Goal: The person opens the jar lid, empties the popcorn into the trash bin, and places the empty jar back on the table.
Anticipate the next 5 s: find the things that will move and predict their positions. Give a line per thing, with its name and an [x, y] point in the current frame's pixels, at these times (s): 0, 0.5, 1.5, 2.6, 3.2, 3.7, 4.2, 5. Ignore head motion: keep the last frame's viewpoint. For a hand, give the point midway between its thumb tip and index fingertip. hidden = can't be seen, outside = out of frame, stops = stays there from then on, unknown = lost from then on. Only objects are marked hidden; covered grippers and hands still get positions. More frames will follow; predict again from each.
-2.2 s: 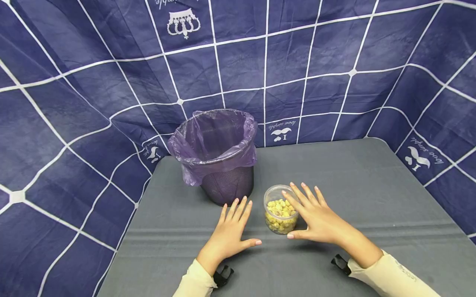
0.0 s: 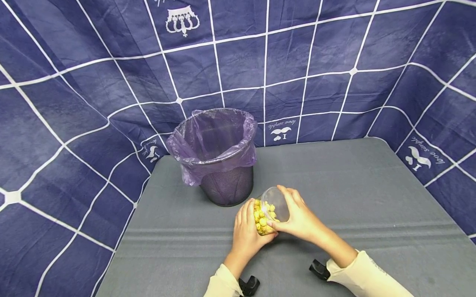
clear round jar lid: [276, 205] [279, 209] [281, 214] stops
right hand: [272, 206] [271, 212] [271, 217] [271, 212] [272, 220] [271, 211] [273, 210] [272, 218]

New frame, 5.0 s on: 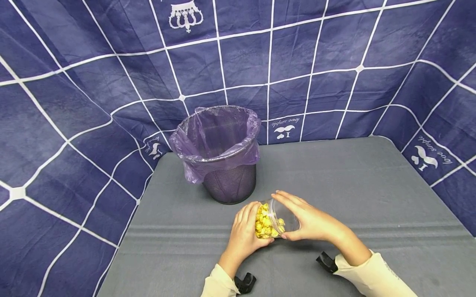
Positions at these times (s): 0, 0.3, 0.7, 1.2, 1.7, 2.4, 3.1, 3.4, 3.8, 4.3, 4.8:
clear round jar lid: [284, 215] [283, 214] [283, 214] [298, 204] [321, 201] [327, 210] stops
right hand: [276, 217] [277, 208] [275, 214] [289, 204] [316, 202] [320, 212] [316, 187] [307, 170] [293, 151] [272, 132] [262, 124]

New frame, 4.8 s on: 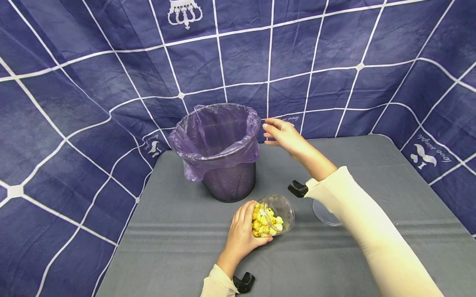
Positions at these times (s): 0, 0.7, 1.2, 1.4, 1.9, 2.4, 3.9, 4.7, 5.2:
clear plastic jar: [271, 216] [269, 219] [259, 211] [255, 206] [236, 172] [207, 138] [200, 104] [195, 109] [195, 98]
yellow popcorn: [266, 220] [264, 223] [255, 214] [251, 208] [236, 177] [211, 144] [196, 114] [204, 118] [207, 126]
left hand: [262, 223] [260, 226] [249, 219] [243, 213] [224, 183] [197, 147] [193, 101] [187, 106] [196, 91]
right hand: [262, 122] [249, 128] stops

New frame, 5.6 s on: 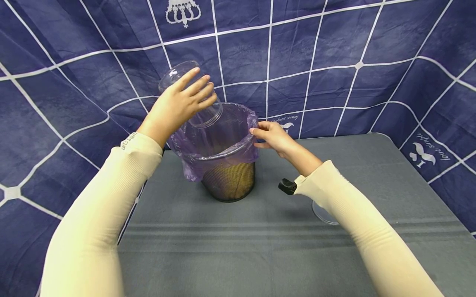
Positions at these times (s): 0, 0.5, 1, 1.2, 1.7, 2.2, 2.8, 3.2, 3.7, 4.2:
clear plastic jar: [191, 93] [195, 92] [198, 100] [198, 99] [203, 94] [206, 95] [225, 121] [233, 145] [246, 175] [249, 191]
left hand: [203, 95] [203, 93] [202, 95] [198, 90] [190, 98] [198, 101] [216, 129] [224, 153] [237, 182] [241, 197]

